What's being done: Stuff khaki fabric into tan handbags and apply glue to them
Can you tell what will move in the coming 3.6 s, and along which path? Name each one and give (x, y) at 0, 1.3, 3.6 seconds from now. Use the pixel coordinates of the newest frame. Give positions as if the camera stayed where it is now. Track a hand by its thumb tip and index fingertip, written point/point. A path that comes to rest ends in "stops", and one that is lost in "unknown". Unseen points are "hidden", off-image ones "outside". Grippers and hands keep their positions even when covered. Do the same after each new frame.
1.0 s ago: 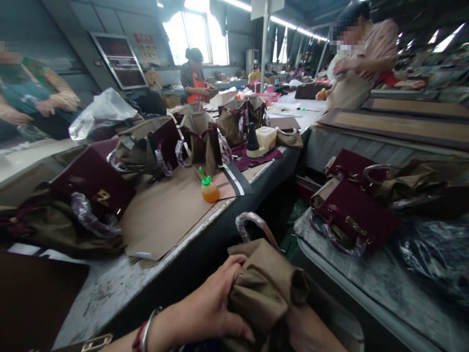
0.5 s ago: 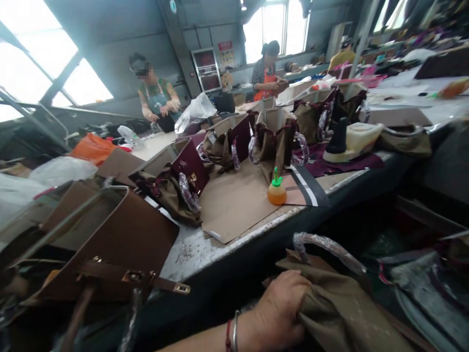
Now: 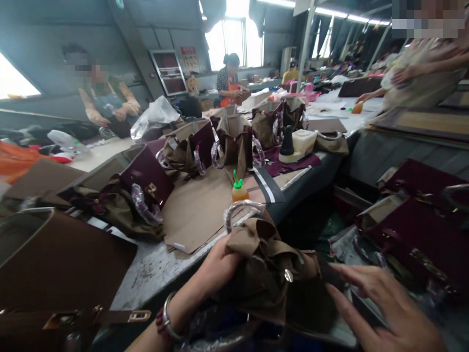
tan handbag with khaki fabric lining: (275, 279) (197, 242) (205, 219)
left hand: (247, 247)/(252, 250) (212, 184)/(215, 183) (207, 192)/(208, 194)
right hand: (336, 295)/(337, 273) (238, 223)/(239, 226) (242, 194)/(254, 189)

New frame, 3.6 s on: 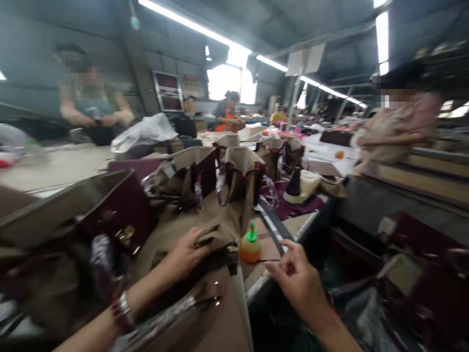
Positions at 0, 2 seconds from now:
tan handbag with khaki fabric lining: (205, 298) (187, 327)
amber glue bottle with green nozzle: (250, 249) (293, 277)
left hand: (211, 249)/(209, 250) (228, 247)/(230, 246)
right hand: (265, 262)/(274, 249) (292, 293)/(283, 264)

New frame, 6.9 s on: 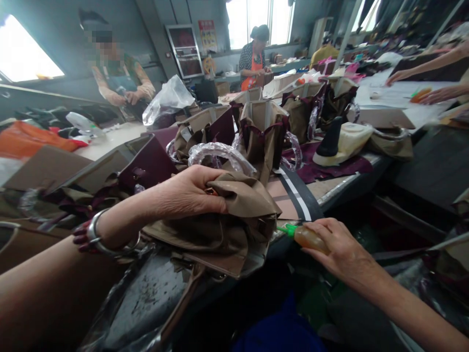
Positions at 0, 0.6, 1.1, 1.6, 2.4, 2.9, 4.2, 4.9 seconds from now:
tan handbag with khaki fabric lining: (220, 227) (217, 245) (218, 275) (219, 292) (218, 299) (218, 296) (208, 299) (207, 296)
amber glue bottle with green nozzle: (309, 238) (306, 265) (309, 253) (308, 277) (309, 290) (310, 292) outside (314, 349)
left hand: (235, 210)/(247, 196) (232, 232)/(240, 220) (223, 259)/(227, 244) (211, 275)/(218, 264) (209, 280)/(214, 271) (211, 279)/(212, 271) (212, 283)/(216, 272) (209, 283)/(212, 275)
right hand: (306, 246)/(303, 228) (305, 273)/(299, 252) (306, 261)/(302, 244) (307, 284)/(299, 264) (307, 298)/(297, 277) (308, 302)/(298, 280) outside/(290, 334) outside/(295, 321)

